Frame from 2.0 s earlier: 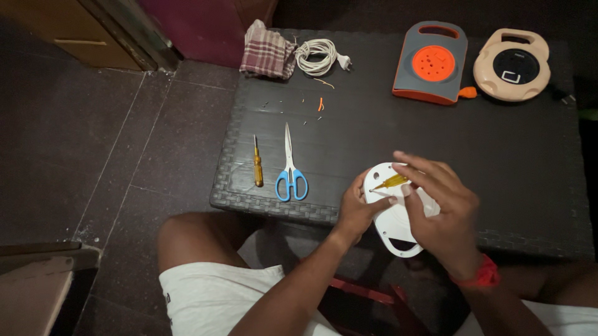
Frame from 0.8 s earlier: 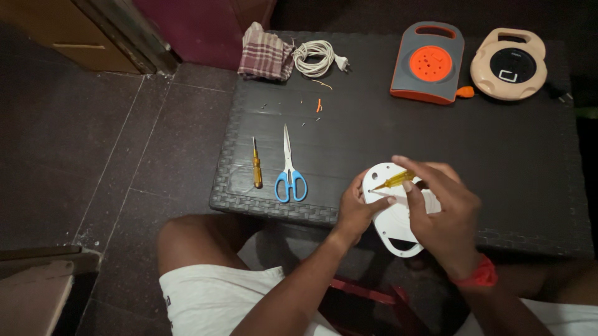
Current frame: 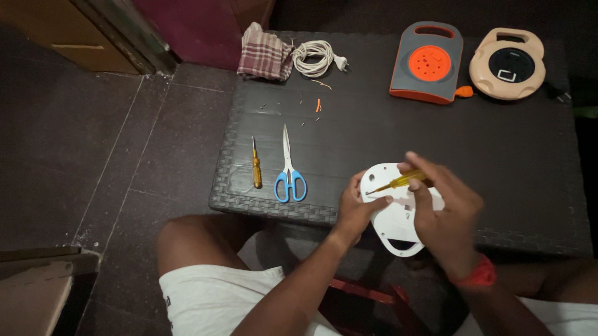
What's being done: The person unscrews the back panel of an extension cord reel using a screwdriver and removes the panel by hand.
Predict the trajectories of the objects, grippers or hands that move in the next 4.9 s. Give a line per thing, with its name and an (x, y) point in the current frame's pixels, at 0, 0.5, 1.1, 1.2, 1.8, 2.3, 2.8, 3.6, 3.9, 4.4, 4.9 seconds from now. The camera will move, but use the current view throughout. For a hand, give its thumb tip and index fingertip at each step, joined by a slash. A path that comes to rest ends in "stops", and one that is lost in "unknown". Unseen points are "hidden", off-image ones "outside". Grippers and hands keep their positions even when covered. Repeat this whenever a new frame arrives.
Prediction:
long yellow-handled screwdriver: (398, 182) (412, 170) (407, 173) (406, 173) (401, 176) (399, 172) (397, 174) (398, 174) (396, 174) stops
right hand: (411, 178)/(408, 155) (428, 170)/(429, 152) (418, 173)/(419, 157) (416, 175)/(418, 160) (394, 183)/(412, 170) (409, 173)/(401, 156) (405, 178)/(404, 156) (413, 173)/(397, 156) (400, 182)/(394, 161) (397, 186)/(395, 163) (398, 183)/(395, 168)

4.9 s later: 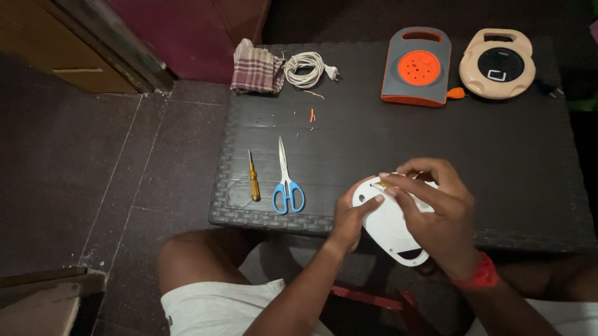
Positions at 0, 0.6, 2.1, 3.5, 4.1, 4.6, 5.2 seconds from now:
right hand: (391, 190)/(386, 175) (410, 173)/(399, 159) (410, 185)/(395, 169) (401, 185)/(397, 171) (408, 178)/(401, 164) (412, 179)/(404, 163) (398, 188)/(398, 168)

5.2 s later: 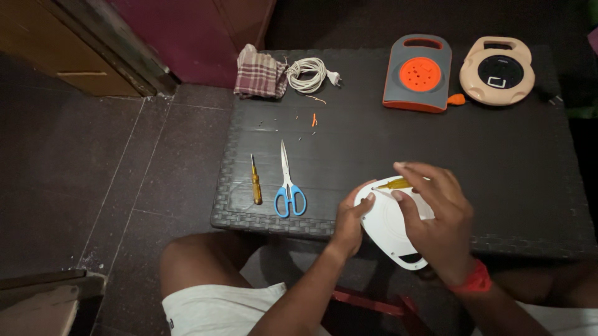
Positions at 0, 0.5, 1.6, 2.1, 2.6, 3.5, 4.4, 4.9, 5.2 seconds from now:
long yellow-handled screwdriver: (396, 184) (449, 176) (488, 188) (480, 186) stops
white reel body with blue socket: (392, 221) (403, 217) (379, 213) (362, 215) (354, 210) (385, 196) (384, 186) (386, 186) (390, 187)
white reel cover panel with round hole: hidden hidden hidden hidden (359, 188) (376, 181) (376, 175) (379, 173) (382, 174)
left hand: (374, 195)/(377, 183) (371, 194)/(375, 182) (334, 193)/(339, 174) (322, 189)/(325, 174) (335, 193)/(325, 164) (379, 238)/(382, 221) (383, 225)/(387, 218) (386, 229)/(384, 219) (387, 220)/(386, 215)
right hand: (399, 192)/(399, 172) (472, 165)/(471, 147) (453, 195)/(460, 179) (384, 254)/(387, 235) (377, 226)/(380, 217) (419, 241)/(420, 242) (396, 219)/(389, 215) stops

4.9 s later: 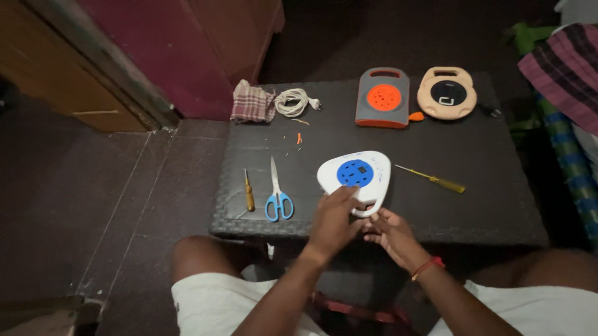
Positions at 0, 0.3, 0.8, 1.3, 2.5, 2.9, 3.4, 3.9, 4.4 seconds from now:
long yellow-handled screwdriver: (433, 179) (433, 179) (433, 179) (433, 179) (444, 178) (489, 182) stops
white reel cover panel with round hole: (356, 176) (359, 178) (358, 171) (317, 147) (391, 210) (381, 197) (406, 203) (442, 189) (452, 195)
left hand: (363, 221)/(361, 212) (363, 214)/(363, 210) (359, 199)/(361, 179) (295, 167)/(299, 165) (349, 205)/(361, 211) (343, 202)/(355, 200) (365, 209)/(368, 210) (375, 224)/(374, 212) (320, 216)/(319, 212)
right hand: (372, 215)/(365, 213) (375, 215)/(368, 213) (377, 216)/(368, 214) (374, 216)/(365, 215) (452, 188)/(459, 185) (480, 188)/(498, 189) (440, 199)/(432, 193) (430, 195)/(451, 180) (383, 243)/(386, 234)

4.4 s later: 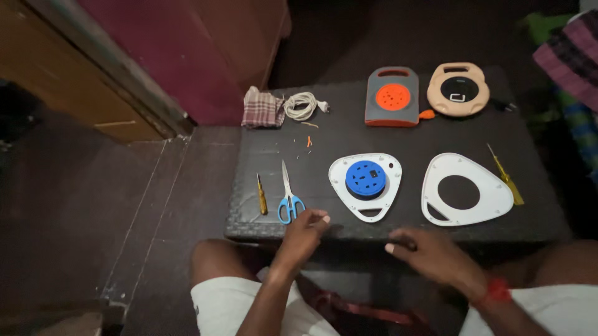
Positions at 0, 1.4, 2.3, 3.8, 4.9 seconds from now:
white reel body with blue socket: (365, 183) (310, 184) (282, 198) (248, 192) (261, 193)
left hand: (325, 221)/(324, 217) (283, 184)/(299, 177) (267, 187)/(271, 181) (234, 186)/(241, 181) (243, 186)/(250, 182)
right hand: (390, 247)/(393, 237) (368, 211)/(365, 196) (351, 190)/(373, 165) (293, 162)/(289, 149) (320, 146)/(314, 138)

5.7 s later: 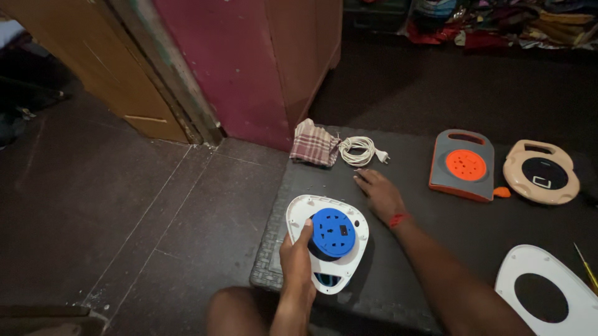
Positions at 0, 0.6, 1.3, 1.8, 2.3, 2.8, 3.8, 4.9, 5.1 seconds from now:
white reel body with blue socket: (329, 239) (338, 241) (439, 293) (451, 259) stops
left hand: (308, 223)/(312, 217) (315, 225)/(322, 219) (408, 282)/(398, 274) (394, 275)/(369, 244) (382, 237)/(360, 214) (334, 230)/(323, 208) (317, 213)/(301, 192) (316, 209)/(306, 185) (318, 208)/(307, 185)
right hand: (373, 193)/(356, 177) (396, 204)/(393, 191) (470, 293)/(459, 282) (482, 285)/(520, 260) (483, 291)/(498, 260) (398, 294)/(388, 273) (324, 209)/(331, 184) (354, 201)/(360, 183) (364, 223)/(383, 204)

